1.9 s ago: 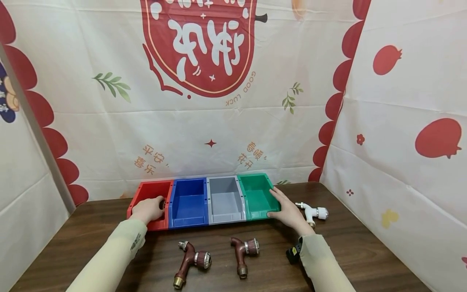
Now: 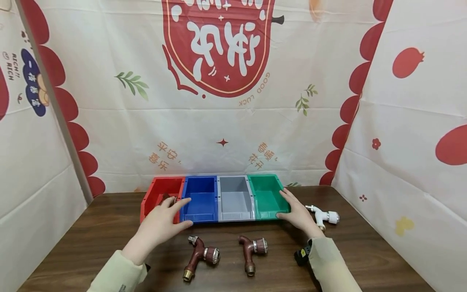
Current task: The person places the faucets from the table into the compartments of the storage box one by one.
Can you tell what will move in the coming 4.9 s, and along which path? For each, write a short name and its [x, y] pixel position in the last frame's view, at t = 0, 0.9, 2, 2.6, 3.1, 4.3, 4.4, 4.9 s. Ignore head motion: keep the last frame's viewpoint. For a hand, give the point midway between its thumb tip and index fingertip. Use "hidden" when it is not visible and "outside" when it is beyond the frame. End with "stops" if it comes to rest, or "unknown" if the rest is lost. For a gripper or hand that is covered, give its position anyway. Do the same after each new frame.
brown faucet with brass end and metal nozzle: [201, 255] [201, 255] [210, 255] [210, 255] [211, 255] [208, 253] [208, 252] [207, 248]
left hand: [199, 211] [222, 253] [226, 258] [225, 257] [225, 257] [222, 255] [222, 255] [221, 251]

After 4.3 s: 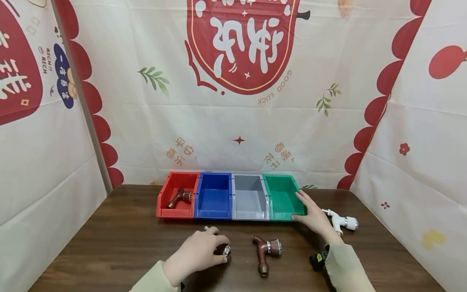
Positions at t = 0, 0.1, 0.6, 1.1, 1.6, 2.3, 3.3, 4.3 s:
brown faucet with brass end and metal nozzle: [222, 250] [222, 249] [221, 245] [220, 243] [220, 241] [221, 237] [221, 230] [223, 227]
left hand: [236, 253] [236, 253] [235, 249] [233, 247] [234, 245] [235, 241] [235, 234] [237, 230]

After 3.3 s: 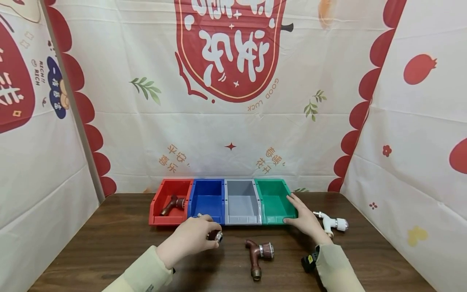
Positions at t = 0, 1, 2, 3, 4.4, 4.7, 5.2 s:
brown faucet with brass end and metal nozzle: [214, 235] [215, 232] [215, 228] [214, 224] [215, 218] stops
left hand: [228, 238] [229, 234] [228, 231] [226, 227] [228, 221] stops

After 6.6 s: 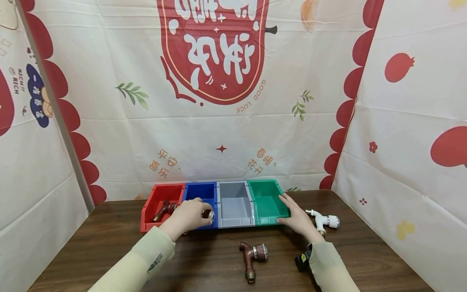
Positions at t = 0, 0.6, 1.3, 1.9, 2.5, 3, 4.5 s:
brown faucet with brass end and metal nozzle: [207, 214] [207, 211] [207, 209] [206, 206] [206, 202] [205, 202] [207, 198]
left hand: [219, 216] [219, 215] [219, 212] [218, 209] [218, 205] [217, 205] [219, 201]

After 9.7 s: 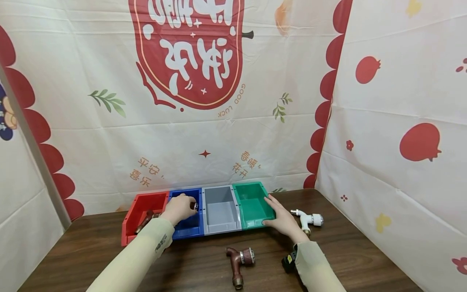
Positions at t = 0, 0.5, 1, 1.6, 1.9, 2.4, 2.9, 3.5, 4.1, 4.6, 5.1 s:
brown faucet with brass end and metal nozzle: [193, 205] [194, 207] [194, 208] [194, 210] [194, 211] [194, 211] [194, 211] [194, 211] [194, 211] [185, 216] [185, 216]
left hand: [204, 208] [204, 209] [204, 210] [204, 211] [203, 213] [204, 214] [204, 213] [204, 213] [203, 212] [197, 204] [162, 202]

